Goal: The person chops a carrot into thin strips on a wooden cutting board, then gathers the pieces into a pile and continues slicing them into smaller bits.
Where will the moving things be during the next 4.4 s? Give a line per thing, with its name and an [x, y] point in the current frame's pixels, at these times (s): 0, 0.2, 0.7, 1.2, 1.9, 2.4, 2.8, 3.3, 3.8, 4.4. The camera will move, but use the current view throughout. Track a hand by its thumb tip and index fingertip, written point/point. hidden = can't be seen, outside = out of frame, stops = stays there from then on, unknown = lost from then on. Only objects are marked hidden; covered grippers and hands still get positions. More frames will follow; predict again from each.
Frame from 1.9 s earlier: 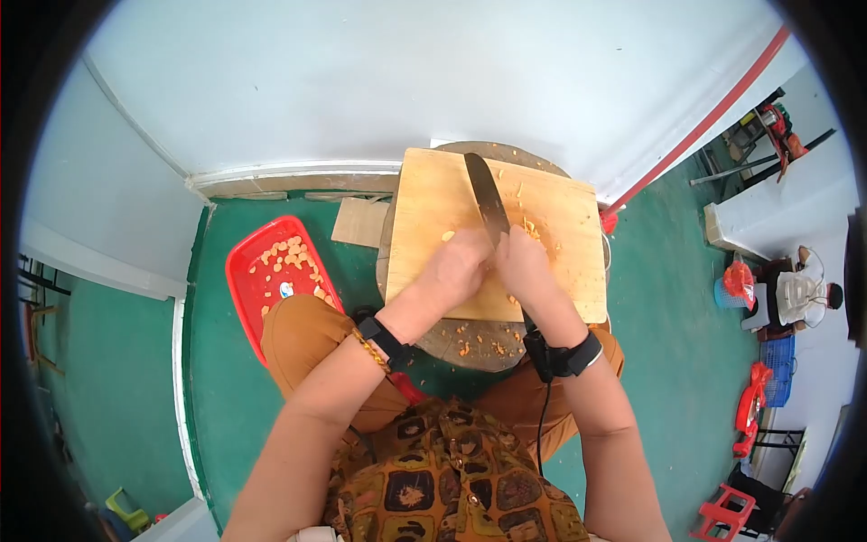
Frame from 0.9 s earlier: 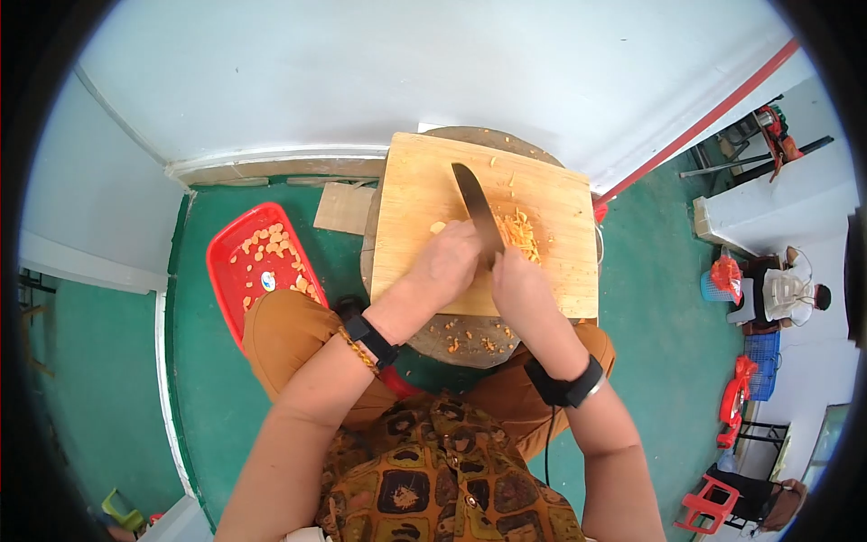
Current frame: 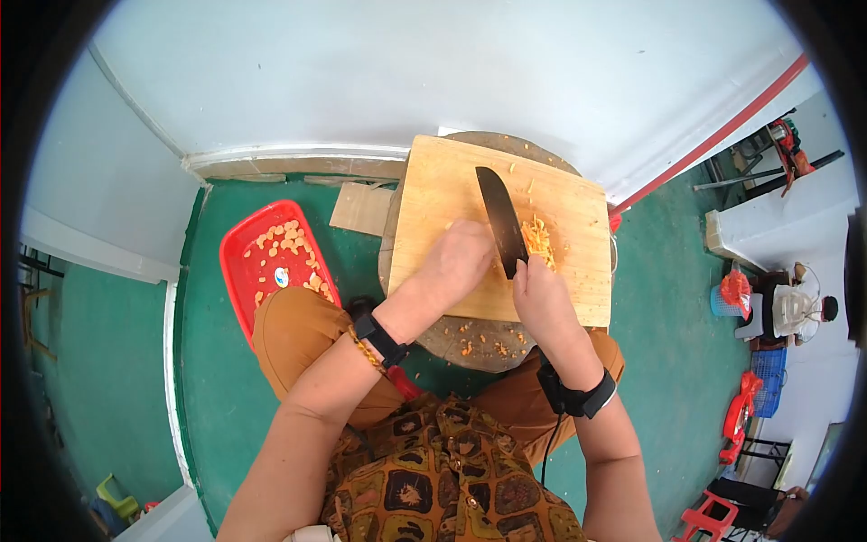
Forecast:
black kitchen knife: [508, 234] [501, 231] [519, 223] [503, 237] [521, 220] [505, 245] [490, 218] [500, 243] [500, 237] [518, 231]
right hand: [517, 264]/[526, 275] [511, 261]/[519, 271] [526, 246]/[529, 260] [514, 265]/[522, 276] [530, 246]/[534, 261] [515, 275]/[524, 286] [498, 244]/[507, 256] [510, 273]/[518, 282] [509, 268]/[520, 279] [526, 258]/[531, 272]

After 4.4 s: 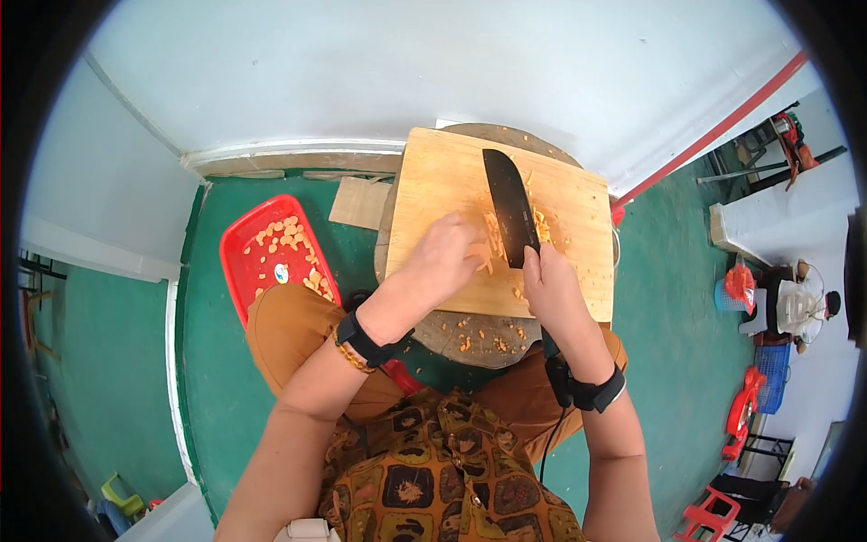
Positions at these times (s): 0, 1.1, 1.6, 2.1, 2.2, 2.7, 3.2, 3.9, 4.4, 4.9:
black kitchen knife: [516, 224] [489, 215] [486, 228] [499, 235] [499, 235] [504, 220] [495, 235] [504, 228] [488, 217] [502, 230]
right hand: [525, 252]/[530, 266] [496, 251]/[506, 258] [498, 261]/[508, 268] [511, 266]/[519, 277] [510, 266]/[519, 278] [513, 251]/[522, 263] [508, 269]/[520, 276] [517, 260]/[526, 269] [497, 252]/[508, 259] [515, 260]/[521, 269]

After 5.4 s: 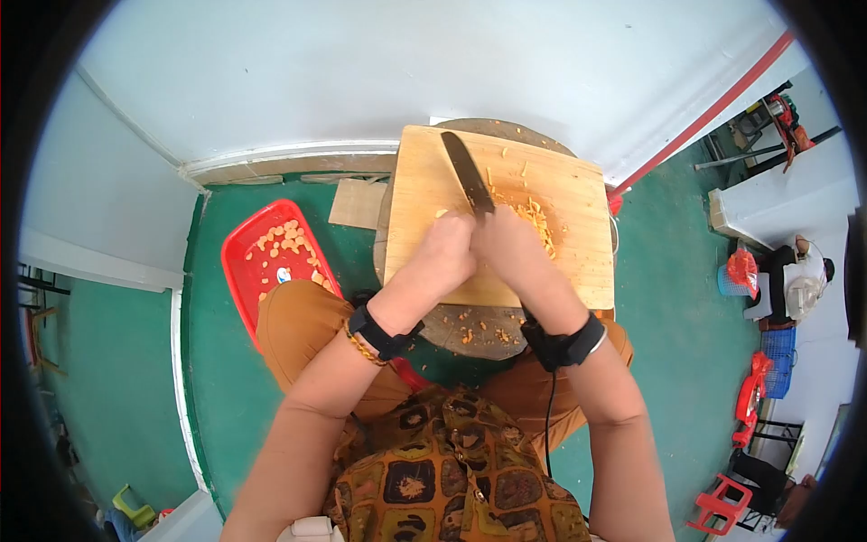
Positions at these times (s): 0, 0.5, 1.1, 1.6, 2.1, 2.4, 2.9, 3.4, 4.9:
black kitchen knife: [478, 194] [491, 219] [499, 192] [487, 200] [491, 194] [481, 210] [479, 192] [484, 190] [484, 215]
left hand: [473, 248]/[468, 236] [475, 250]/[471, 235] [470, 246]/[465, 229] [448, 228]/[446, 216] [442, 227]/[439, 221] [462, 233]/[456, 222] [463, 249]/[457, 236] [466, 245]/[460, 241] [473, 253]/[466, 246]
right hand: [480, 228]/[490, 232] [504, 247]/[515, 258] [508, 221]/[518, 234] [499, 223]/[509, 235] [501, 228]/[515, 238] [495, 237]/[505, 246] [492, 224]/[502, 236] [493, 225]/[504, 235] [493, 236]/[500, 244]

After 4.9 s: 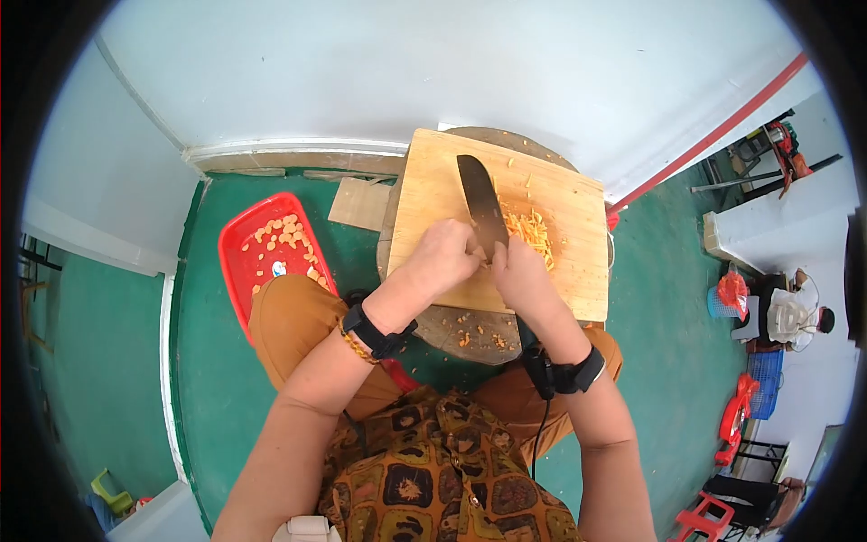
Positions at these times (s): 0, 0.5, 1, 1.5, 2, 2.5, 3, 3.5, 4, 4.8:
black kitchen knife: [489, 222] [504, 200] [503, 214] [540, 215] [583, 219] [563, 229] [590, 206] [578, 201] [552, 234] [558, 237]
pile of carrot strips: [528, 236] [528, 236] [528, 236] [528, 236] [533, 248] [537, 251] [509, 235] [523, 242] stops
left hand: [476, 258]/[469, 250] [457, 246]/[452, 237] [469, 258]/[456, 244] [415, 224]/[419, 215] [506, 277]/[487, 216] [539, 291]/[529, 218] [518, 181]/[484, 141] [546, 214]/[523, 195] [462, 267]/[462, 229] [503, 270]/[518, 206]
right hand: [496, 243]/[502, 251] [511, 236]/[517, 249] [513, 242]/[517, 256] [547, 246]/[540, 239] [585, 251]/[588, 241] [567, 267]/[569, 252] [596, 233]/[598, 228] [592, 229]/[591, 217] [583, 269]/[583, 255] [571, 276]/[573, 274]

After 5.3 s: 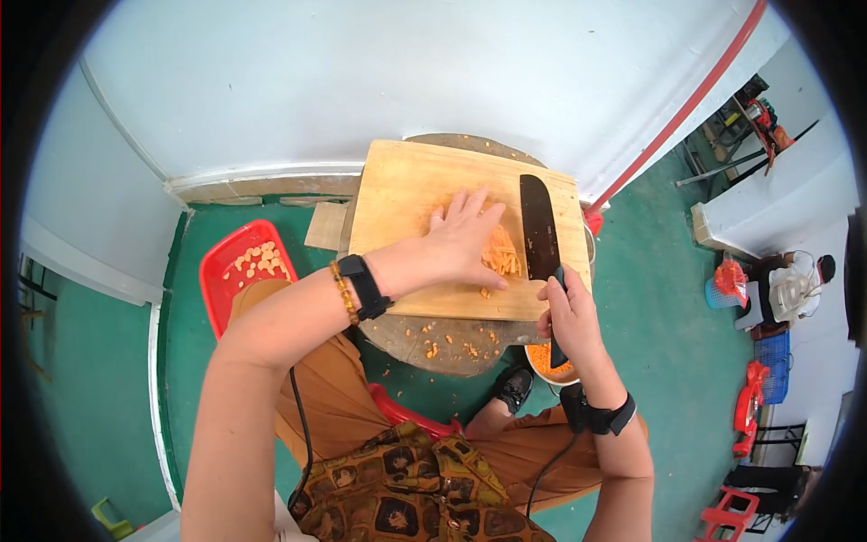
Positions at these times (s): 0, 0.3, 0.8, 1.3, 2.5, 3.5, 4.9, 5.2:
black kitchen knife: [542, 240] [545, 239] [546, 260] [526, 219] stops
pile of carrot strips: [499, 252] [507, 260] [502, 253] [493, 243] [480, 242] stops
left hand: [499, 289]/[496, 206] [487, 315]/[526, 244] [501, 270]/[502, 211] [482, 263]/[481, 202] [324, 92]/[322, 97] [321, 98]/[318, 103] [413, 101]/[405, 91] [414, 101]/[404, 91]
right hand: [549, 280]/[548, 267] [553, 281]/[550, 262] [549, 301]/[554, 281] [536, 262]/[535, 244] [541, 259]/[539, 246] stops

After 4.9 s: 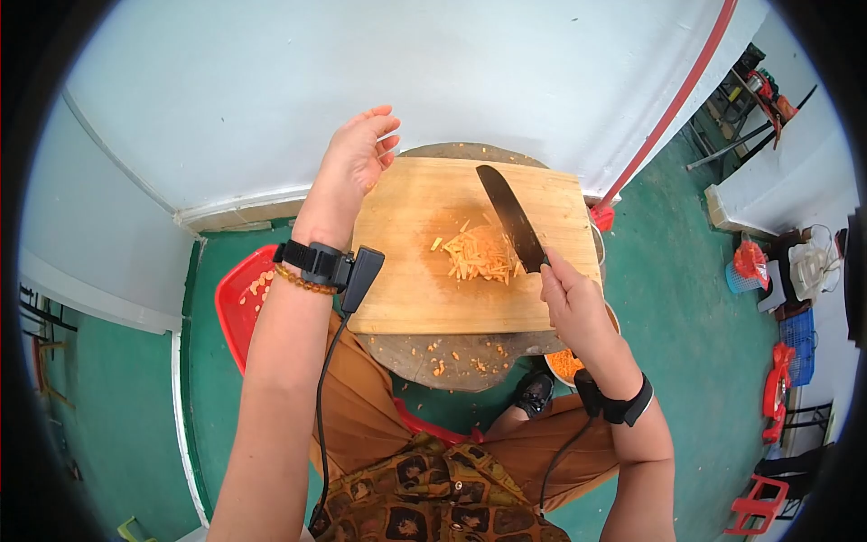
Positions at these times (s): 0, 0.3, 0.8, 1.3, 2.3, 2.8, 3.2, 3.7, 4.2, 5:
black kitchen knife: [520, 232] [523, 230] [525, 229] [522, 226] [516, 220] [484, 203] [482, 213] stops
left hand: [395, 118]/[387, 108] [396, 118]/[387, 108] [395, 117]/[387, 108] [396, 119]/[388, 109] [471, 193]/[475, 167] [437, 186]/[426, 182] [430, 206]/[417, 202] [431, 206]/[418, 202] [433, 203]/[421, 200] [432, 198]/[420, 196]
right hand: [544, 276]/[543, 257] [546, 275]/[544, 256] [549, 272]/[548, 255] [547, 271]/[545, 257] [547, 256]/[549, 241] [528, 213]/[529, 203] [526, 222]/[527, 210] stops

